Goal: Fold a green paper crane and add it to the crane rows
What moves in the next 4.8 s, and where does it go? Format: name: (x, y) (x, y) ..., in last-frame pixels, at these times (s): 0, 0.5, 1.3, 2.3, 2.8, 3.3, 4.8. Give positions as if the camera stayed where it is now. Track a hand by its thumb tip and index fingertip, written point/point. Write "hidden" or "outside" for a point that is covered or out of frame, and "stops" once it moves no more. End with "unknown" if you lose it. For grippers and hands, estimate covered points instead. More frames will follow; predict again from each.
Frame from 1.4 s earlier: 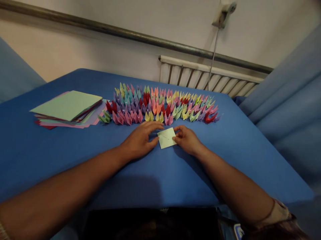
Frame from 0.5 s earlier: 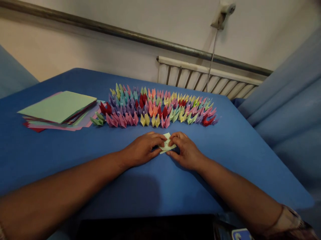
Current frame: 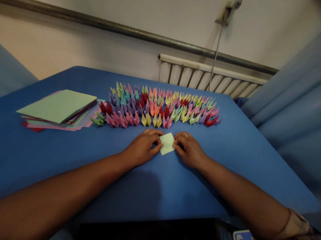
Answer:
light green folded origami paper: (167, 143) (168, 143) (166, 146) (167, 147) (168, 147) (169, 147) (169, 152)
left hand: (162, 146)/(160, 148) (166, 157)/(169, 150) (158, 146)/(163, 149) (163, 157)/(166, 151) (162, 151)/(161, 154) (165, 155)/(169, 149) (168, 163)/(166, 160)
right hand: (175, 145)/(175, 147) (175, 147)/(174, 148) (173, 146)/(169, 146) (173, 154)/(173, 153) (174, 147)/(176, 150) (172, 148)/(167, 137) (174, 157)/(170, 156)

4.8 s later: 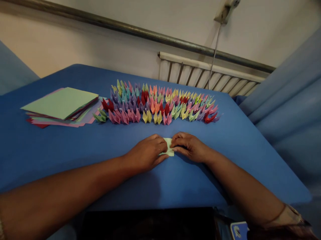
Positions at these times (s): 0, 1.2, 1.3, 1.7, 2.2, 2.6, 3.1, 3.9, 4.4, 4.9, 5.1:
light green folded origami paper: (169, 147) (166, 146) (166, 145) (166, 144) (164, 145) (163, 145) (162, 147) (157, 129) (167, 136) stops
left hand: (168, 157)/(166, 155) (164, 151)/(169, 150) (164, 152)/(168, 152) (163, 155)/(167, 153) (167, 148)/(169, 139) (167, 149)/(169, 140) (166, 149)/(165, 143) (166, 133)/(161, 127) (170, 131)/(164, 128) (167, 132)/(164, 135) (167, 131)/(165, 136)
right hand: (173, 151)/(170, 151) (169, 145)/(170, 145) (170, 144)/(171, 145) (172, 143)/(172, 138) (168, 146)/(171, 141) (167, 148)/(169, 142) (167, 149)/(169, 147) (160, 138)/(163, 142) (171, 132)/(173, 135) (169, 129)/(172, 136) (170, 129)/(172, 136)

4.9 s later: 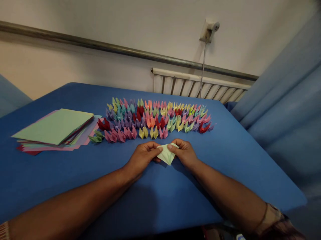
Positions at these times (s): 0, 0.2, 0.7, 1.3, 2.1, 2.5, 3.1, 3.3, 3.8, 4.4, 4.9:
light green folded origami paper: (167, 153) (167, 154) (168, 155) (164, 149) (166, 149) (163, 145) (163, 146) (166, 149) (167, 151) (166, 151) (164, 149)
left hand: (166, 148)/(163, 152) (165, 148)/(164, 152) (167, 153)/(167, 149) (163, 146)/(163, 148) (165, 154)/(165, 144) (164, 149)/(161, 140) (163, 148)/(161, 140) (166, 153)/(165, 142) (170, 159)/(166, 146) (169, 155)/(165, 146) (162, 155)/(162, 142)
right hand: (167, 146)/(171, 151) (168, 145)/(171, 151) (169, 143)/(173, 152) (162, 156)/(165, 145) (171, 141)/(169, 149) (172, 150)/(166, 145) (171, 147)/(166, 145) (168, 148)/(168, 145) (165, 149)/(168, 149) stops

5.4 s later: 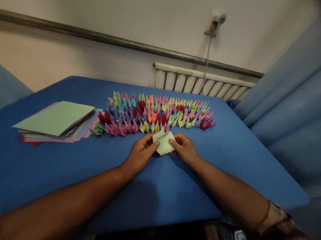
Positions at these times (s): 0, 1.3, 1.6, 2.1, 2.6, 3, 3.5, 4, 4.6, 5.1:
left hand: (162, 142)/(163, 137) (156, 138)/(164, 135) (169, 155)/(168, 137) (164, 144)/(166, 140) (162, 145)/(160, 147) (163, 143)/(160, 137) (160, 140)/(156, 140) (159, 141)/(159, 136) (159, 139)/(156, 136) (151, 133)/(159, 136)
right hand: (168, 139)/(171, 143) (168, 140)/(167, 145) (168, 142)/(167, 145) (167, 143)/(166, 145) (168, 143)/(166, 139) (168, 143)/(166, 138) (169, 146)/(168, 129) (168, 144)/(162, 138) (168, 147)/(165, 143) (170, 144)/(167, 140)

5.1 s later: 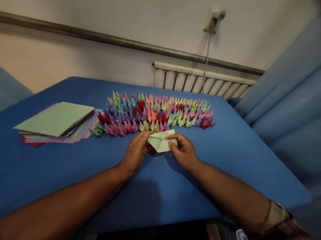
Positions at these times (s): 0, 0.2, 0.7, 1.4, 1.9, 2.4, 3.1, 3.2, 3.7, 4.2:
light green folded origami paper: (162, 141) (161, 142) (157, 144) (160, 149) (162, 151) (164, 152) (164, 156) (165, 157) (167, 157) (164, 149)
left hand: (151, 133)/(158, 136) (157, 136)/(155, 138) (159, 138)/(157, 136) (163, 143)/(159, 139) (163, 144)/(160, 143) (165, 146)/(162, 147) (169, 152)/(163, 148) (170, 150)/(164, 148) (172, 155)/(165, 154) (167, 145)/(163, 146)
right hand: (170, 144)/(167, 140) (169, 145)/(165, 142) (164, 149)/(164, 143) (165, 145)/(168, 140) (166, 142)/(167, 142) (167, 141)/(170, 142) (173, 137)/(174, 145) (172, 136)/(174, 145) (173, 136)/(173, 147) (165, 145)/(169, 150)

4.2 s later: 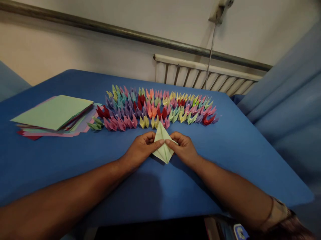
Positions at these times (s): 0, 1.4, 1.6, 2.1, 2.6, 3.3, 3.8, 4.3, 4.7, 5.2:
light green folded origami paper: (164, 145) (161, 153) (160, 157) (158, 151) (161, 151) stops
left hand: (166, 141)/(163, 141) (168, 148)/(162, 148) (167, 154)/(164, 152) (156, 149)/(163, 141) (162, 149)/(164, 147) (164, 151)/(164, 149) (163, 150)/(159, 152) (162, 148)/(159, 151) (162, 148)/(159, 151) (163, 148)/(166, 149)
right hand: (165, 141)/(169, 146) (167, 143)/(169, 140) (166, 141)/(170, 142) (172, 145)/(173, 146) (183, 149)/(174, 148) (180, 157)/(173, 149) (178, 162)/(169, 150) (176, 164)/(169, 149) stops

